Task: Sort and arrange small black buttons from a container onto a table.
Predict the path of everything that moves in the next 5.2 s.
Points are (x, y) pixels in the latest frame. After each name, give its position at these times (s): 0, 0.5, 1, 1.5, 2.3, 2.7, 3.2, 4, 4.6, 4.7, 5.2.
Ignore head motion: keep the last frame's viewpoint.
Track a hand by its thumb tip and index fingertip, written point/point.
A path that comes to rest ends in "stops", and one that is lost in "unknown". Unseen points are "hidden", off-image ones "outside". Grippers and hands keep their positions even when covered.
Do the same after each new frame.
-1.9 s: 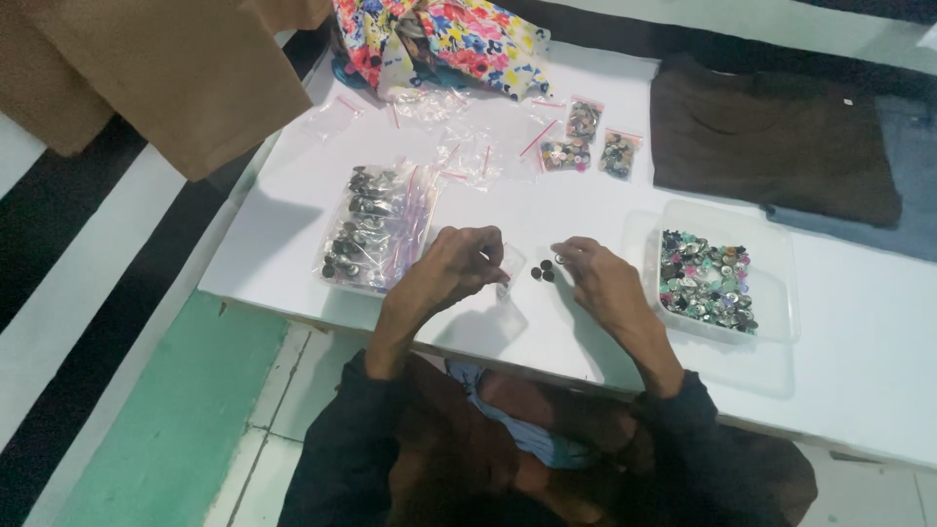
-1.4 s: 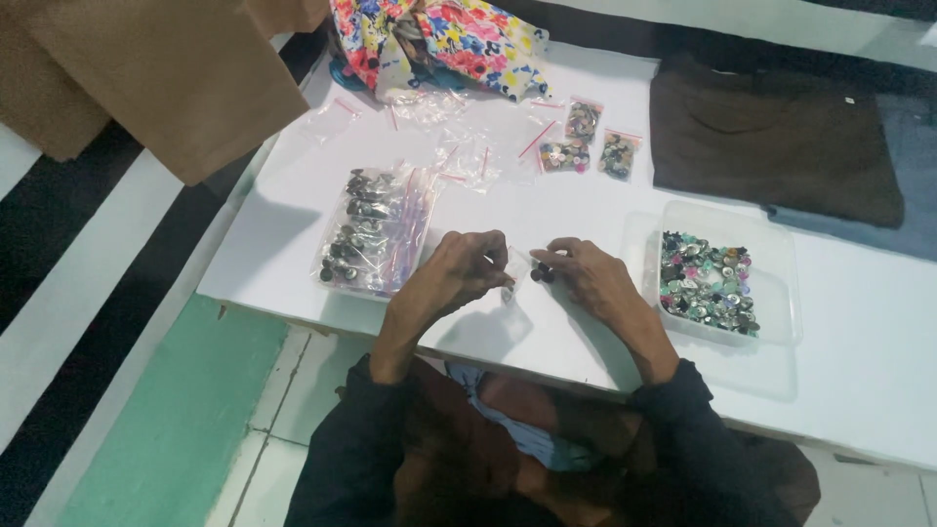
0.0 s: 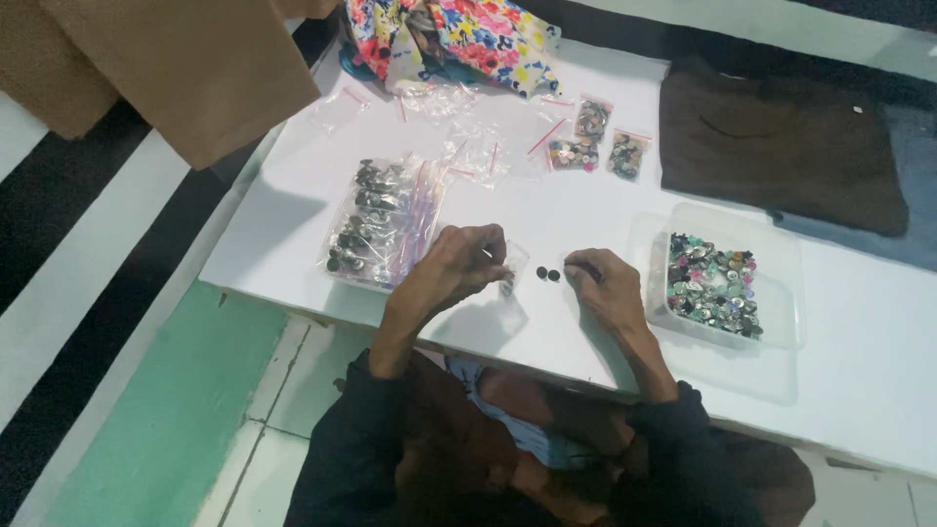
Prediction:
small clear zip bag: (511, 272) (515, 271) (529, 270) (529, 271) (533, 270) (535, 273) (554, 268) (550, 290) (503, 271) (460, 246) (405, 199)
small black button: (542, 272) (552, 270) (571, 259) (545, 257) hidden hidden hidden hidden hidden hidden hidden
small black button: (553, 275) (553, 275) (553, 275) (558, 276) (565, 276) (553, 251) hidden hidden hidden hidden hidden
left hand: (505, 275)/(499, 266) (512, 277)/(508, 265) (523, 272)/(526, 263) (531, 274)/(527, 261) (526, 269)/(523, 259) (532, 272)/(529, 260) (551, 265)/(538, 260) (543, 277)/(541, 256) (469, 278)/(462, 264) (425, 249)/(415, 216) (373, 185)/(368, 165)
right hand: (570, 266)/(569, 257) (551, 278)/(550, 268) (573, 261)/(571, 252) (551, 257)/(544, 237) (567, 277)/(567, 269) (555, 253)/(553, 241) (558, 280)/(549, 237) (546, 284)/(538, 276) (519, 252)/(514, 250) (473, 251)/(476, 244) (403, 228)/(417, 188)

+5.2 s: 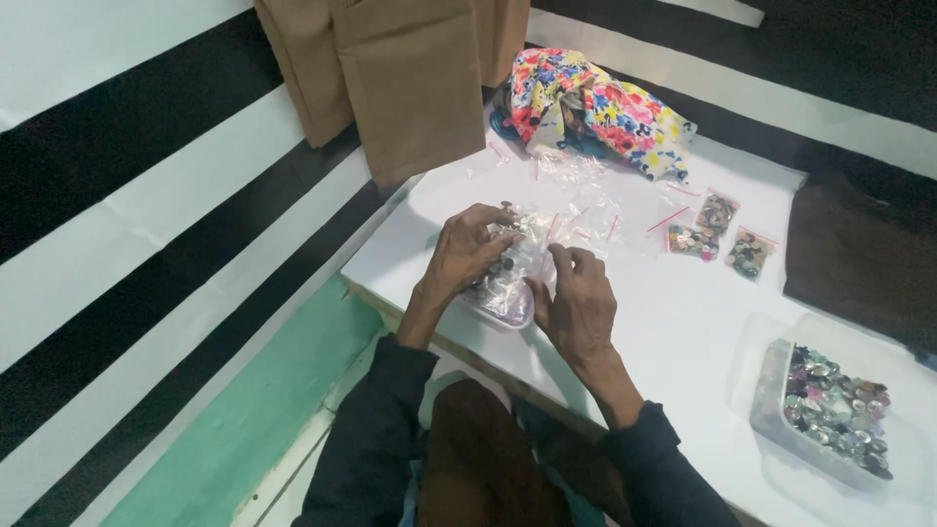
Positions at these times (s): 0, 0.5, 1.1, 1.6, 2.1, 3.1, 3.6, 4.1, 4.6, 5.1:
small clear zip bag: (530, 252) (524, 234) (526, 227) (528, 217) stops
small black button: hidden hidden hidden hidden hidden hidden hidden hidden (723, 327) (674, 329)
small black button: hidden hidden hidden hidden hidden hidden hidden hidden (736, 349) (677, 332)
left hand: (517, 234)/(516, 217) (519, 230)/(524, 219) (518, 221)/(524, 217) (530, 216)/(522, 207) (824, 382)/(876, 365) (822, 396)/(826, 394) (825, 375)/(838, 375) (874, 381)/(887, 383) (723, 328)/(729, 324) (673, 324)/(688, 322)
right hand: (532, 278)/(555, 246) (524, 277)/(526, 244) (521, 281)/(530, 242) (589, 294)/(613, 251) (832, 394)/(818, 370) (905, 379)/(907, 370) (896, 380)/(887, 365) (887, 382)/(875, 366) (741, 358)/(740, 350) (675, 338)/(678, 331)

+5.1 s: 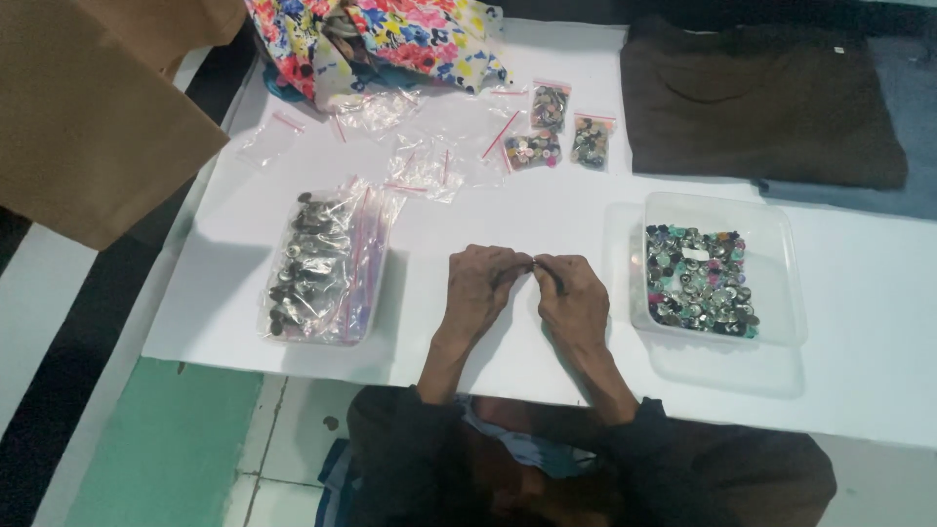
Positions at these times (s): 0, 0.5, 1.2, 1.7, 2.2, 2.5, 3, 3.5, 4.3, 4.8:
left hand: (524, 264)/(536, 258) (523, 272)/(526, 256) (525, 272)/(531, 264) (537, 280)/(528, 250) (663, 276)/(677, 278) (664, 262)/(667, 274) (688, 254)/(711, 243) (681, 254)/(690, 251) (671, 255)/(679, 253) (674, 255)/(679, 252)
right hand: (538, 271)/(538, 262) (533, 275)/(536, 260) (537, 272)/(534, 264) (551, 272)/(546, 265) (718, 269)/(704, 262) (694, 267)/(690, 259) (716, 252)/(698, 234) (754, 228)/(730, 221) (746, 223)/(728, 219) (717, 270)/(707, 261)

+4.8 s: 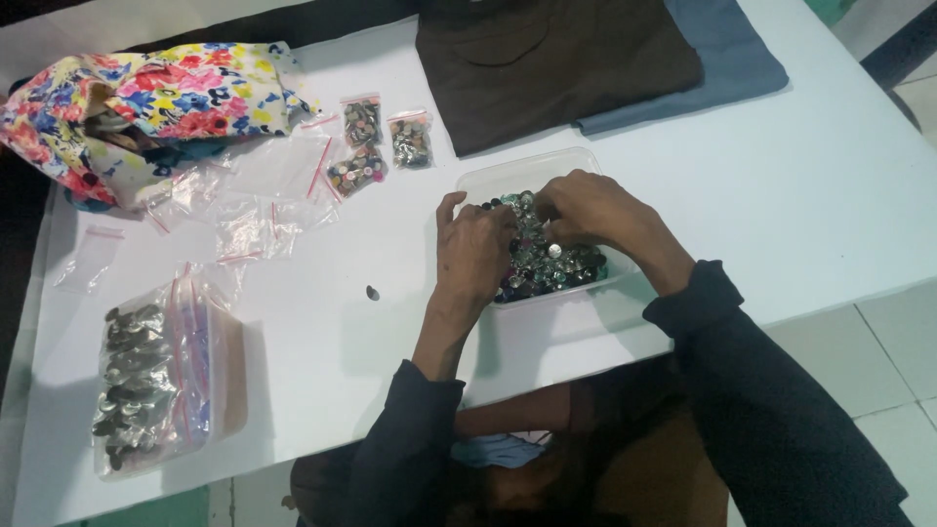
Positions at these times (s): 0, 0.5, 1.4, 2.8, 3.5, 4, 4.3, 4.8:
small black button: hidden hidden (462, 248) (367, 305) stops
small black button: hidden hidden (464, 242) (384, 299) stops
left hand: (506, 233)/(511, 228) (510, 232)/(514, 227) (453, 255)/(446, 249) (363, 314)/(349, 299) (383, 312)/(362, 301) (515, 259)/(531, 253) (531, 242)/(530, 219) (530, 245)/(544, 233)
right hand: (552, 231)/(545, 224) (549, 214)/(532, 214) (465, 248)/(453, 235) (382, 298)/(377, 288) (526, 254)/(514, 249) (567, 234)/(563, 231) (541, 222)/(536, 221) (591, 239)/(590, 241)

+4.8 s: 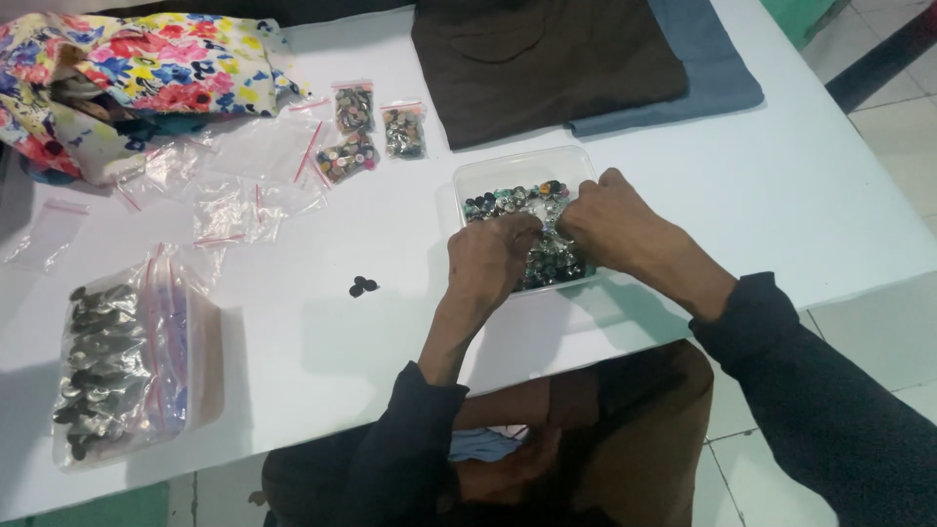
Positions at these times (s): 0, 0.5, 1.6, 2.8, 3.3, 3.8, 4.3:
left hand: (527, 238)/(541, 227) (521, 242)/(536, 231) (525, 238)/(536, 228) (349, 323)/(346, 318) (351, 323)/(338, 304) (351, 323)/(331, 301) (506, 259)/(517, 246)
right hand: (585, 235)/(584, 237) (550, 217)/(538, 209) (549, 196)/(538, 200) (369, 319)/(370, 315) (371, 311)/(370, 298) (368, 307)/(364, 299) (570, 233)/(566, 231)

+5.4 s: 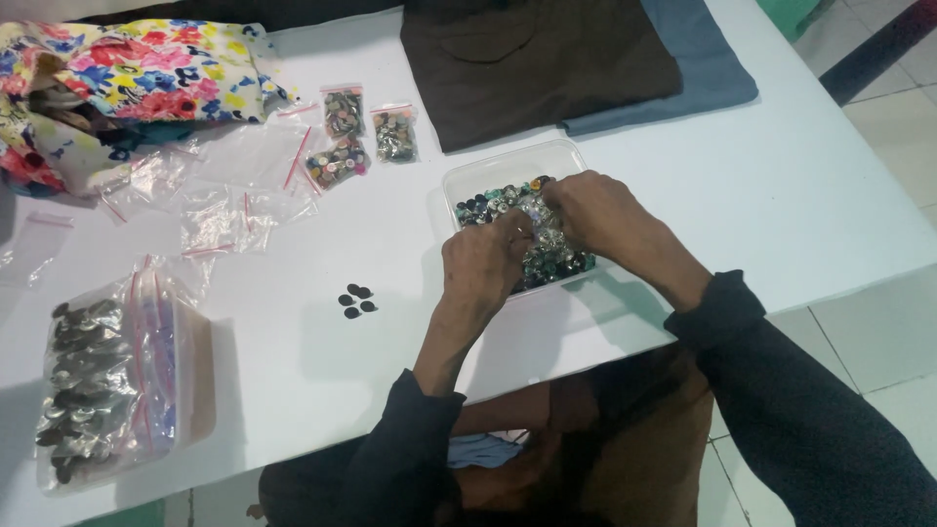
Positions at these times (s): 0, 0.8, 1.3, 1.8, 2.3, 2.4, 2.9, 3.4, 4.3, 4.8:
left hand: (521, 242)/(526, 234) (517, 254)/(527, 248) (518, 255)/(525, 247) (520, 255)/(529, 248) (524, 256)/(530, 249) (523, 253)/(529, 247) (521, 258)/(528, 249) (516, 253)/(526, 240) (329, 350)/(328, 344) (330, 355)/(314, 339)
right hand: (561, 212)/(554, 208) (563, 215)/(562, 218) (557, 211)/(558, 206) (534, 214)/(543, 228) (549, 213)/(533, 216) (549, 212)/(532, 218) (547, 219)/(533, 224) (540, 222)/(530, 226) (355, 341)/(349, 336) (350, 348)/(354, 323)

